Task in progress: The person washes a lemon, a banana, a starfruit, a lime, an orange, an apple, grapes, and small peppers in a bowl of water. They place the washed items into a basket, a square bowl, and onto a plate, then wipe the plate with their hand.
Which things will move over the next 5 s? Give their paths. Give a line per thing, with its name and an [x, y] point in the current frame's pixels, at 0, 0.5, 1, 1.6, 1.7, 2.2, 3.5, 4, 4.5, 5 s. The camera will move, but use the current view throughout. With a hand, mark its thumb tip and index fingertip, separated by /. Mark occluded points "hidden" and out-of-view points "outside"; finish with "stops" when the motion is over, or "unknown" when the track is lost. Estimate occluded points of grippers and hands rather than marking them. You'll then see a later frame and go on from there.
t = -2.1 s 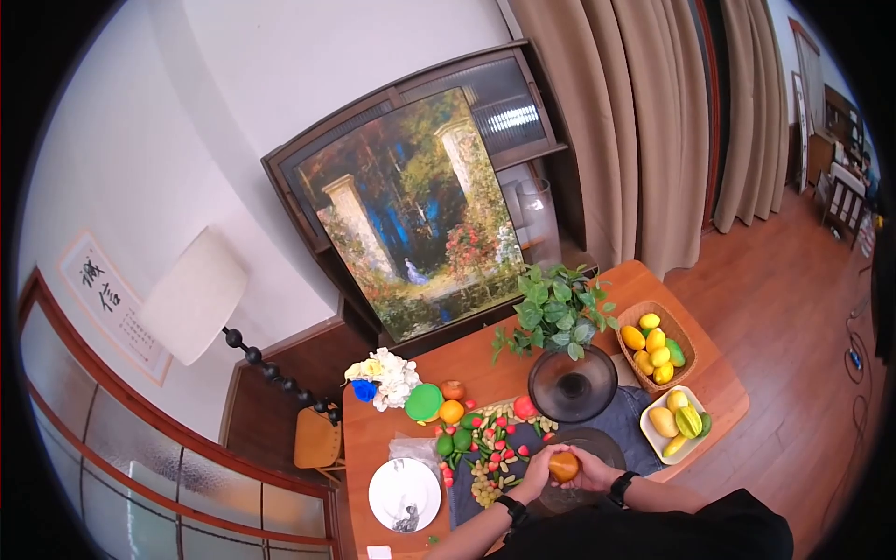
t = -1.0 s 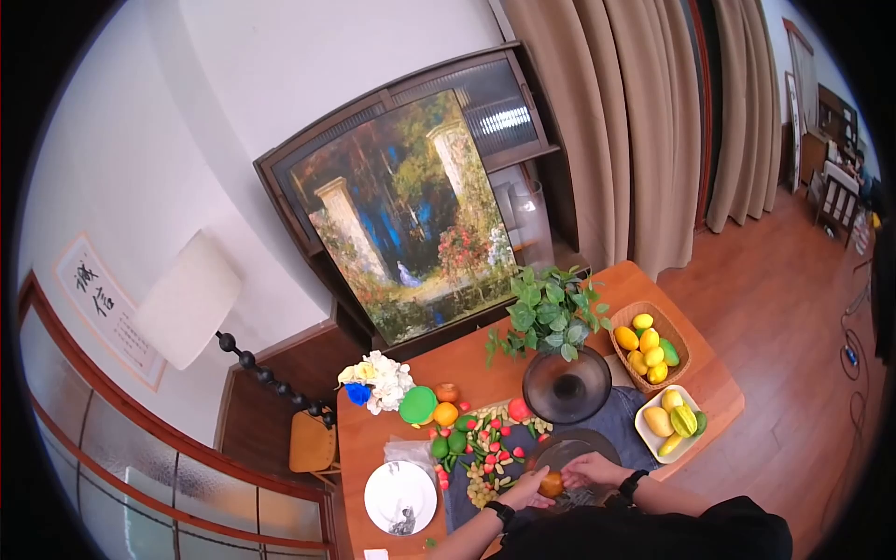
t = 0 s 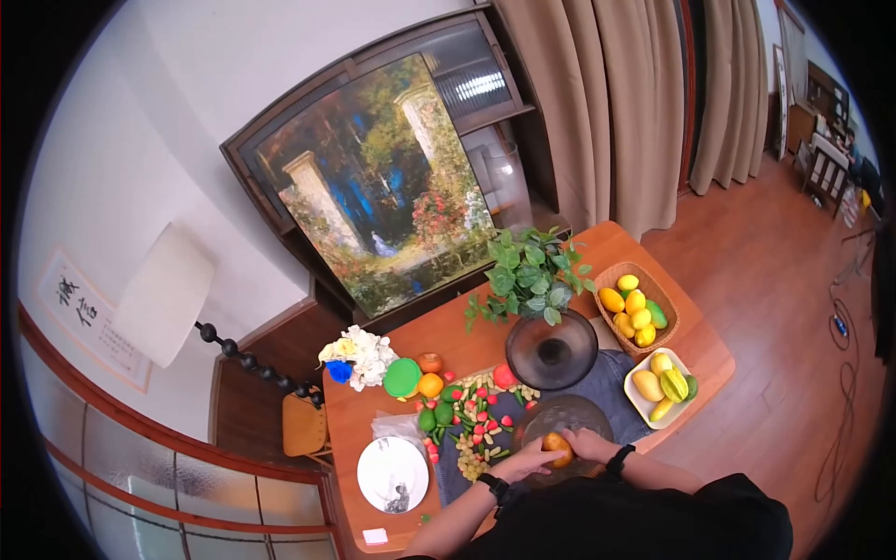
round orange-brown fruit: [557, 449] [550, 448] [549, 440] [566, 430] [568, 419] [668, 306] [646, 286] stops
left hand: [563, 450]/[560, 444] [560, 451]/[552, 445] [558, 451]/[550, 432] [541, 445]/[536, 440] [539, 444]/[536, 440] [526, 449]/[528, 446] [482, 440]/[477, 436] [451, 417]/[429, 399] [454, 418]/[428, 400] [462, 421]/[442, 405]
right hand: [562, 435]/[569, 439] [554, 448]/[554, 440] [553, 448]/[554, 435] [575, 435]/[572, 417] [580, 423]/[578, 404] [673, 310]/[677, 297] [631, 375]/[625, 370] [570, 451]/[563, 443] [570, 457]/[563, 447] [559, 459]/[552, 452]

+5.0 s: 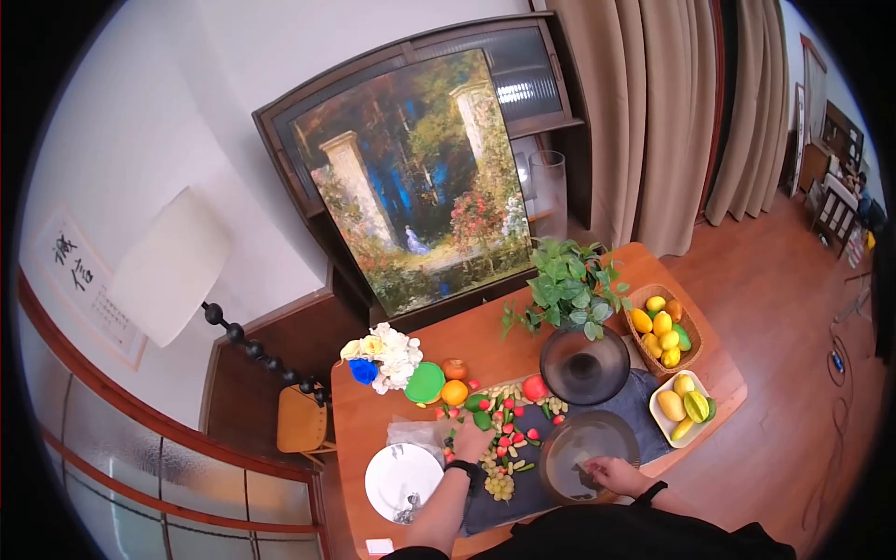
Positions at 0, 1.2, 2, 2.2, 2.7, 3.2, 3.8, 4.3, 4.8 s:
green lime: [482, 420] [579, 465] [590, 462] [585, 462] [589, 470] [580, 479] [587, 467] [583, 472] [583, 461]
left hand: [492, 432]/[471, 414] [580, 466]/[577, 452] [581, 448]/[586, 456] [576, 441]/[578, 460] [589, 463]/[594, 464] [583, 474]/[578, 470] [581, 451]/[578, 467] [578, 456]/[580, 476] [577, 447]/[580, 461]
right hand: [595, 473]/[588, 466] [602, 444]/[602, 443] [590, 445]/[584, 468] [586, 444]/[578, 470] [592, 452]/[591, 464] [593, 451]/[589, 461] [583, 451]/[579, 473] [584, 464]/[588, 463] [581, 454]/[585, 453]

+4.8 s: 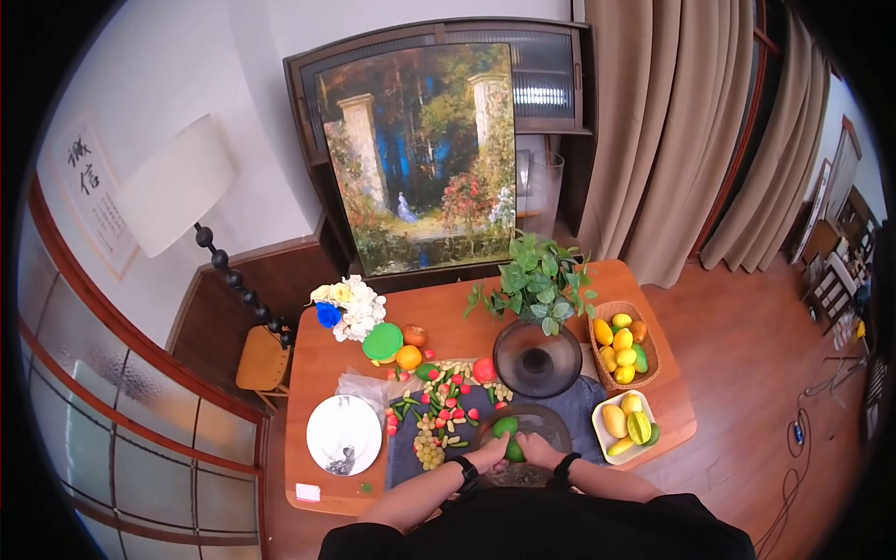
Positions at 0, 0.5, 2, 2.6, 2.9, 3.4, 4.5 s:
left hand: [511, 434]/[511, 449] [511, 453]/[513, 455] [506, 440]/[509, 457] stops

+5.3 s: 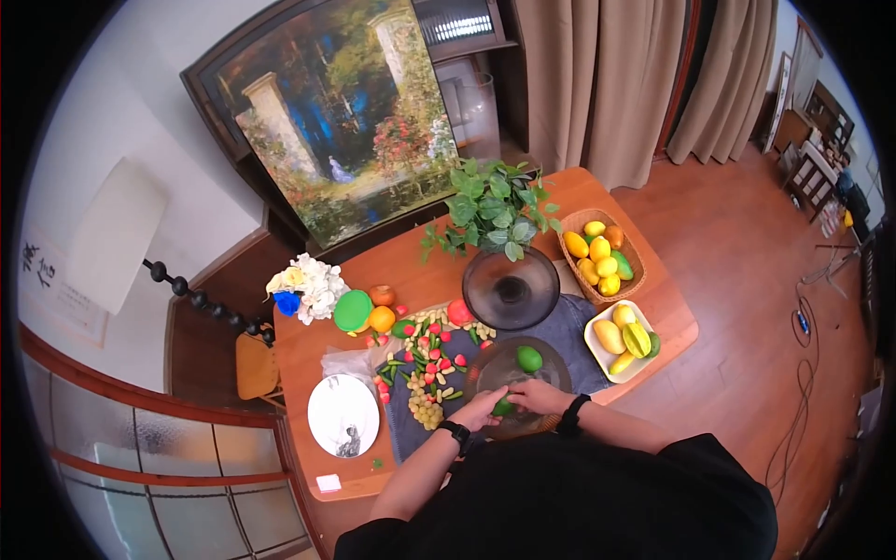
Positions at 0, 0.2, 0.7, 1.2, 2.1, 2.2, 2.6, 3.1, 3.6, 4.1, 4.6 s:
green lime: [503, 406] [499, 402] [498, 403] [500, 408] [504, 395] [503, 395] [538, 348] [626, 276] stops
green lime: [529, 358] [529, 358] [529, 358] [529, 358] [529, 358] [529, 358] [529, 358] [529, 358] [540, 390] [509, 393] [499, 401]
left hand: [505, 384]/[509, 396] [503, 385]/[494, 391] [494, 382]/[499, 398] [502, 388]/[508, 394] [489, 372]/[503, 388] [488, 374]/[503, 390] [496, 369]/[507, 384] [516, 387]/[513, 385] [508, 393]/[507, 387] [505, 380]/[517, 393] [499, 382]/[506, 392]
right hand: [512, 397]/[508, 395] [528, 385]/[529, 386] [524, 388]/[515, 377] [529, 390]/[528, 381] [504, 408]/[493, 373] [502, 409]/[493, 376] [539, 358]/[542, 338] [623, 283]/[632, 270] [535, 402]/[526, 374] [504, 407]/[505, 392] [515, 375]/[514, 388]

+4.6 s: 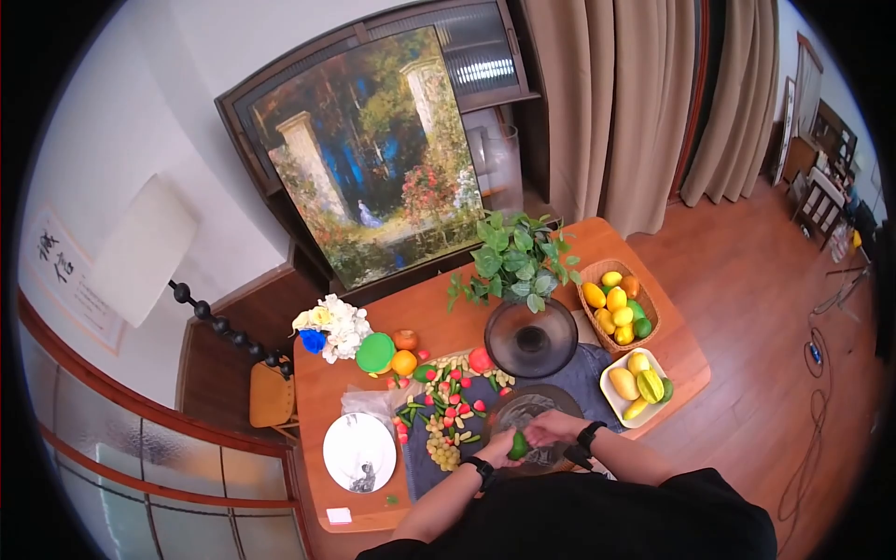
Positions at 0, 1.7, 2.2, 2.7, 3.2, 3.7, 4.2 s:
left hand: [517, 427]/[523, 437] [515, 415]/[519, 425] [525, 418]/[520, 431] [511, 414]/[514, 425] [505, 412]/[512, 424] [519, 431]/[518, 429] [514, 429]/[519, 432]
right hand: [533, 420]/[531, 433] [515, 428]/[522, 425] [523, 419]/[525, 432] [526, 410]/[524, 420] [513, 429]/[516, 425] [531, 429]/[525, 429] [518, 422]/[512, 431]

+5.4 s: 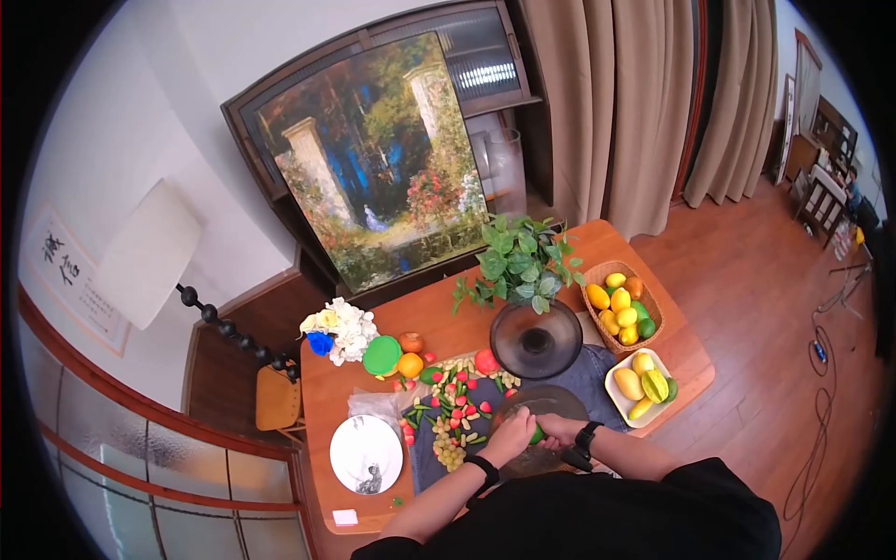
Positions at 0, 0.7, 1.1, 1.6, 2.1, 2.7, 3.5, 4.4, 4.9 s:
green lime: [536, 433] [534, 428] [519, 435] [527, 438] [517, 446] [529, 425] [515, 441] [545, 429] [648, 304]
left hand: [531, 415]/[525, 418] [528, 417]/[522, 418] [513, 417]/[524, 433] [523, 423]/[518, 429] [519, 425]/[525, 436] [526, 417]/[525, 423] [515, 424]/[526, 435] [515, 431]/[517, 429] [513, 433]/[506, 427]
right hand: [531, 421]/[532, 437] [524, 418]/[533, 434] [522, 421]/[526, 426] [534, 422]/[538, 422] [522, 420]/[519, 431] [530, 413]/[527, 433] [524, 418]/[521, 428] [547, 434]/[540, 415] [644, 309]/[657, 301]

